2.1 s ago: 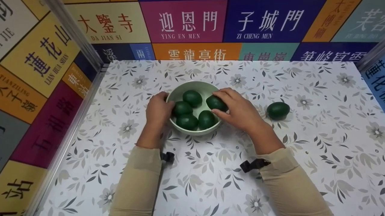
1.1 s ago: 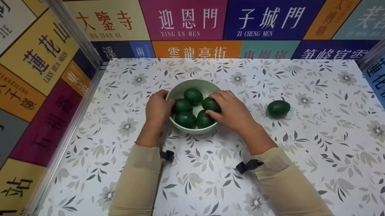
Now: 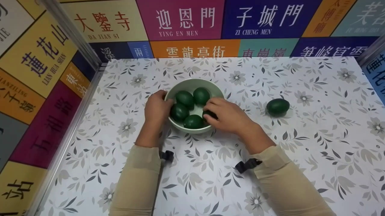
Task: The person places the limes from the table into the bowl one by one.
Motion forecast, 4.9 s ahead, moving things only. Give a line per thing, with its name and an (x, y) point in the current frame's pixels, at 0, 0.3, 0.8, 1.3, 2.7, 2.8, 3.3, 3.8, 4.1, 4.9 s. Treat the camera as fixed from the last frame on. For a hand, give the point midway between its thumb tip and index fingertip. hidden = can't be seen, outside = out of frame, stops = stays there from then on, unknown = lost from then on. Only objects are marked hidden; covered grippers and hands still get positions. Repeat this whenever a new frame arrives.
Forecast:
right hand: (208, 111) (208, 111) (208, 111) (210, 111) (222, 106) (223, 105) (231, 100) (239, 96) (242, 95) (251, 92)

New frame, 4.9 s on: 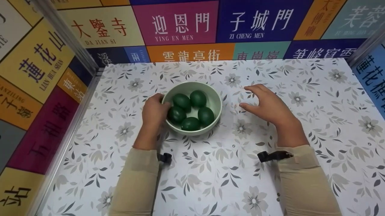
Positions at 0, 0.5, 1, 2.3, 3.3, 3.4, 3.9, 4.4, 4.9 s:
dark green lime: (273, 107) (273, 107) (273, 107) (269, 106) (269, 106) (269, 106) (268, 106) (266, 106) (264, 106)
right hand: (245, 94) (251, 95) (258, 96) (265, 100) (264, 105) (264, 105) (264, 105) (262, 105) (260, 104)

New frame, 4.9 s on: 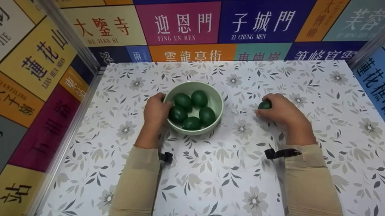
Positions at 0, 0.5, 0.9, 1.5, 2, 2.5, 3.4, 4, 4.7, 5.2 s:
dark green lime: (266, 106) (261, 104) (253, 104) (243, 104) (233, 100) (216, 102) (195, 107) (192, 108) stops
right hand: (262, 105) (257, 102) (250, 102) (239, 101) (229, 97) (212, 99) (192, 104) (189, 104) (193, 105) (192, 106)

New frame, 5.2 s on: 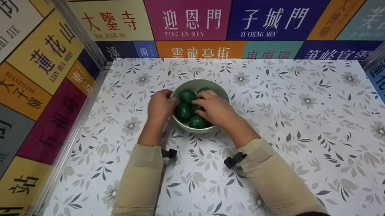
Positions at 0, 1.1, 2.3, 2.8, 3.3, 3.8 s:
left hand: (178, 93) (177, 93) (167, 72) (166, 67) (168, 74) (168, 78)
right hand: (198, 104) (198, 104) (270, 92) (284, 79) (285, 82) (284, 85)

